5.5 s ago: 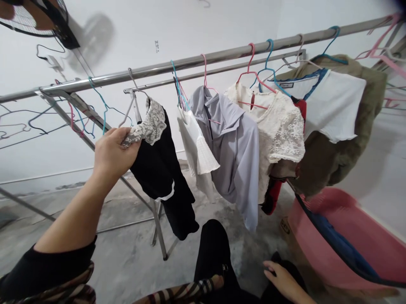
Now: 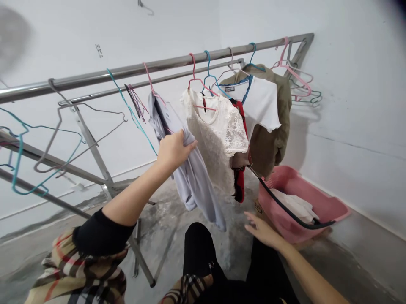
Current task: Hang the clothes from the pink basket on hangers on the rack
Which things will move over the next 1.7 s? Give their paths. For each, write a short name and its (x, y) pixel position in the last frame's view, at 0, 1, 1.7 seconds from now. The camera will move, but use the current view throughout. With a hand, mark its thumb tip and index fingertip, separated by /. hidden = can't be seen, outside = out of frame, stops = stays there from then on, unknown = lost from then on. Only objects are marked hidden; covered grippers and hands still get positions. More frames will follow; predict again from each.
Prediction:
left hand: (194, 141)/(184, 143) (169, 134)/(161, 148) (178, 160)/(174, 163)
right hand: (246, 225)/(244, 212) (248, 246)/(244, 237) (247, 249)/(243, 239)

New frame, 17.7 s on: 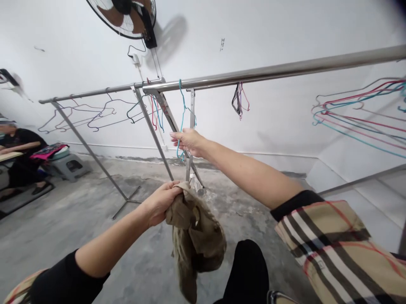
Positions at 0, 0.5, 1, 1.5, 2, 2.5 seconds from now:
olive jacket: (193, 236) (174, 251) (208, 229) (234, 212) (239, 221) (252, 209)
turquoise wire hanger: hidden (218, 140) (289, 242) (300, 230) (290, 236) (296, 232)
left hand: (191, 189)/(190, 188) (176, 186)/(177, 185) unknown

